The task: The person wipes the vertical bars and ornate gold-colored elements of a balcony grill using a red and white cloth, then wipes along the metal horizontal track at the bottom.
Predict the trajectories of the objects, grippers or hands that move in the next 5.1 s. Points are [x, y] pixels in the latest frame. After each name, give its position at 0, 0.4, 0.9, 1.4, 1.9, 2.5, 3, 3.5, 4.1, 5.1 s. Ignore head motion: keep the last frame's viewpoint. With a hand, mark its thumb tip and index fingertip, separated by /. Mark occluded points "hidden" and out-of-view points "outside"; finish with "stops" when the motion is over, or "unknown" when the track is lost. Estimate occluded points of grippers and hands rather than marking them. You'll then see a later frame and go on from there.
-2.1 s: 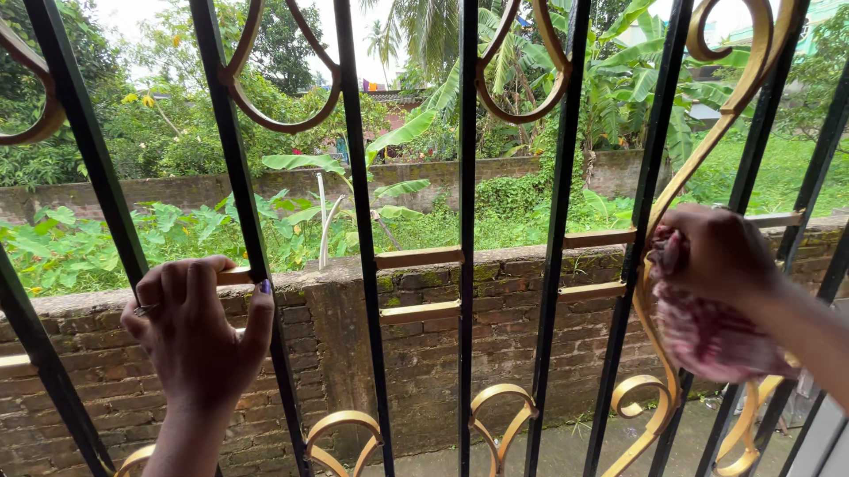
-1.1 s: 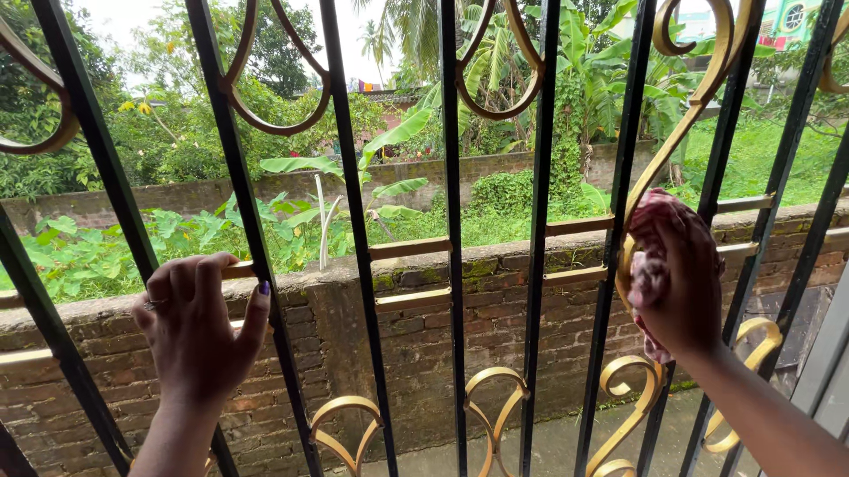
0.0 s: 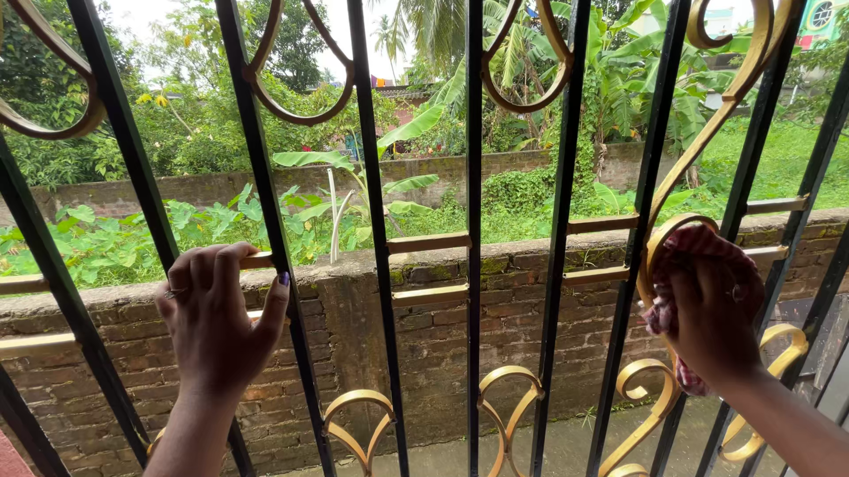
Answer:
red and white checkered cloth: [692, 289] [706, 343] [689, 333] [578, 266] [606, 295] [625, 284] [616, 368] [612, 366] [548, 380] [429, 318]
left hand: [284, 285]/[250, 259] [284, 284]/[251, 258] [283, 286]/[250, 261] [283, 286]/[248, 263] [284, 288]/[250, 264] [287, 284]/[252, 263] [286, 283]/[255, 261] [289, 290]/[254, 264] [328, 321]/[268, 295] [461, 292]/[446, 271]
right hand: [662, 309]/[667, 265] [662, 290]/[666, 259] [673, 308]/[678, 272] [552, 240]/[575, 208] [610, 259]/[607, 220] [609, 323]/[613, 243] [602, 320]/[612, 268] [583, 319]/[599, 268] [529, 391]/[561, 302] [574, 238]/[584, 174]

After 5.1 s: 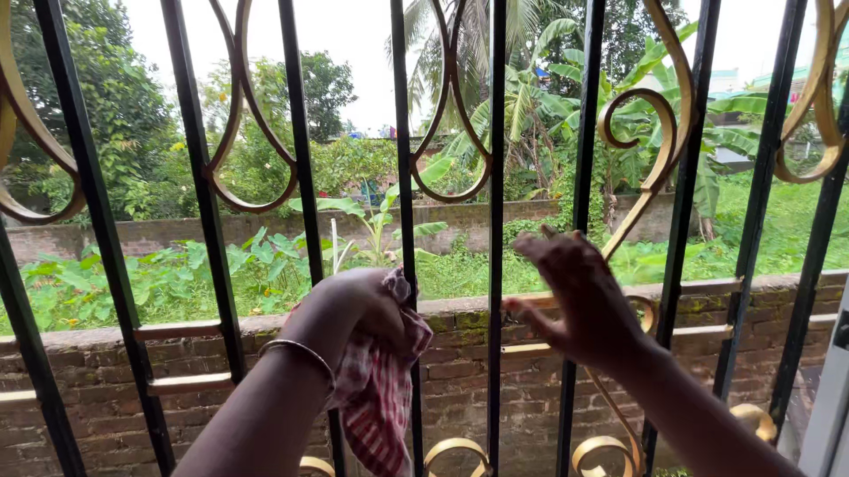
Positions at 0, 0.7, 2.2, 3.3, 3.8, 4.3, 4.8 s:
red and white checkered cloth: [378, 378] [369, 391] [364, 352] [368, 385] [462, 424] [634, 313] [569, 293]
left hand: [409, 354]/[401, 330] [396, 334]/[394, 329] [400, 350]/[403, 314] [440, 380]/[433, 337] [491, 423]/[487, 379] [378, 226]/[302, 165] [329, 232]/[292, 165]
right hand: [513, 307]/[523, 247] [496, 315]/[522, 303] [501, 310]/[526, 302] [498, 317]/[524, 310] [510, 475]/[494, 386] [679, 271]/[680, 229] [514, 304]/[586, 194]

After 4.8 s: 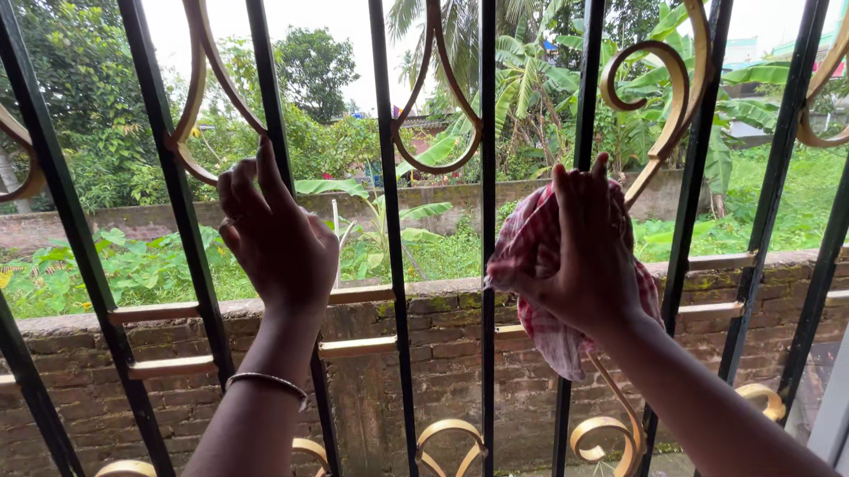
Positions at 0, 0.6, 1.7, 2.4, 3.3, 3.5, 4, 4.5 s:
red and white checkered cloth: [550, 272] [551, 270] [455, 171] [456, 190] [509, 343] [520, 308] [492, 285] [543, 263]
left hand: [305, 214]/[260, 143] [314, 191]/[278, 144] [316, 202]/[276, 158] [330, 221]/[276, 171] [318, 217]/[279, 171] [326, 221]/[285, 174] [303, 206]/[254, 152] [411, 272]/[382, 283]
right hand: [495, 284]/[568, 169] [541, 272]/[565, 178] [449, 166]/[493, 55] [453, 179]/[470, 82] [461, 351]/[441, 326] [492, 305]/[462, 293] [479, 299]/[475, 235] [522, 273]/[525, 195]

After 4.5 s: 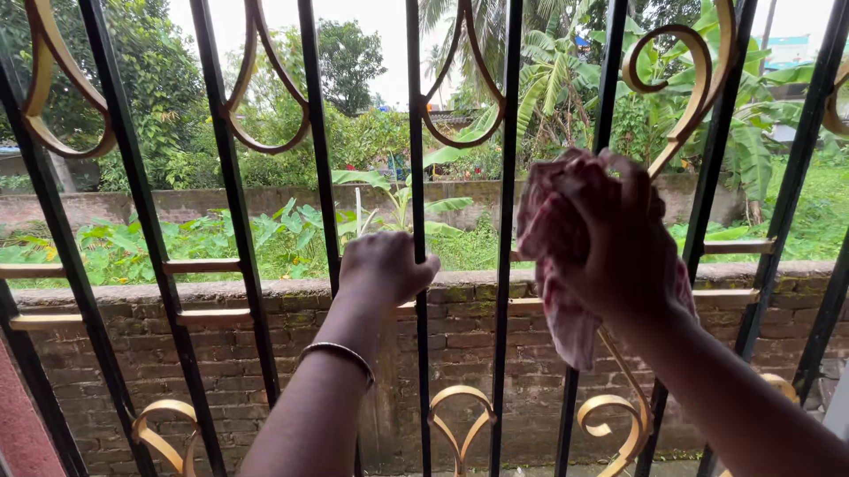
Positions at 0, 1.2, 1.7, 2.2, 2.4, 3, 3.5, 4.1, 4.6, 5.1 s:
red and white checkered cloth: [570, 252] outside outside outside outside outside outside outside outside outside
left hand: [438, 258]/[408, 269] outside/[376, 450] outside outside outside outside outside outside outside outside
right hand: [549, 262]/[556, 184] outside outside outside outside outside outside outside outside outside

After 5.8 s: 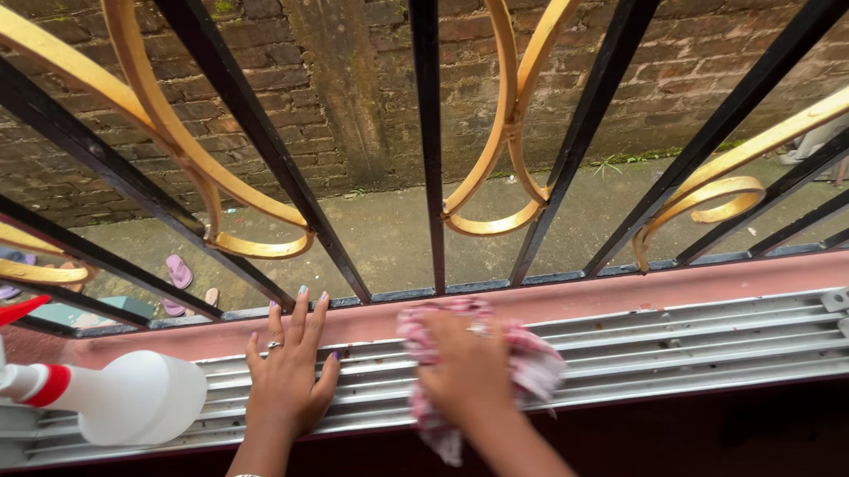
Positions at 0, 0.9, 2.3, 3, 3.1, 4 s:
red and white checkered cloth: [478, 364] [464, 369] [732, 359] [614, 368] [659, 366] [537, 366]
right hand: [425, 367]/[431, 313] [426, 408]/[416, 359] [683, 359]/[694, 343] [581, 394]/[584, 370] [627, 388]/[630, 359] [526, 384]/[511, 348]

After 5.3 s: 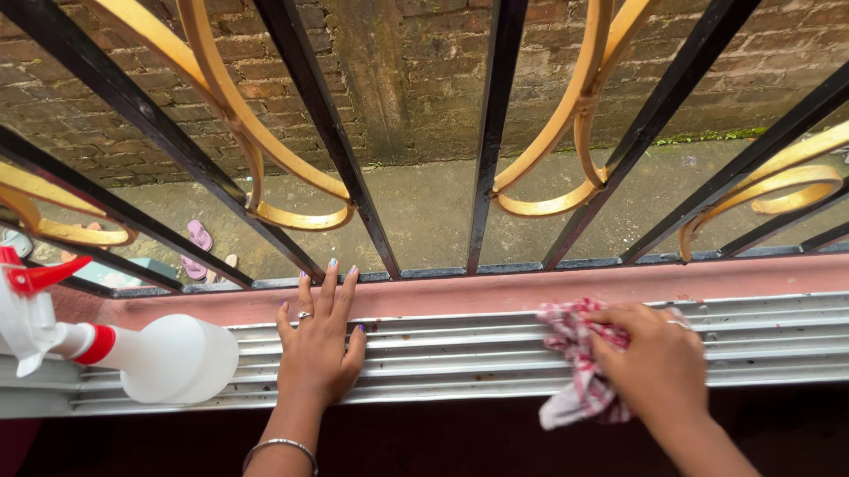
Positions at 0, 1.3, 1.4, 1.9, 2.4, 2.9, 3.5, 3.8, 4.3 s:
red and white checkered cloth: [586, 358] [628, 344] [570, 346] [657, 352] [508, 357] [671, 368] [432, 376] [646, 388] [705, 392]
right hand: [587, 337]/[592, 320] [577, 327]/[597, 317] [526, 331]/[545, 321] [675, 333]/[673, 302] [490, 360]/[499, 326] [684, 365]/[693, 340] [412, 409]/[408, 377] [658, 389]/[658, 365] [661, 405]/[675, 383]

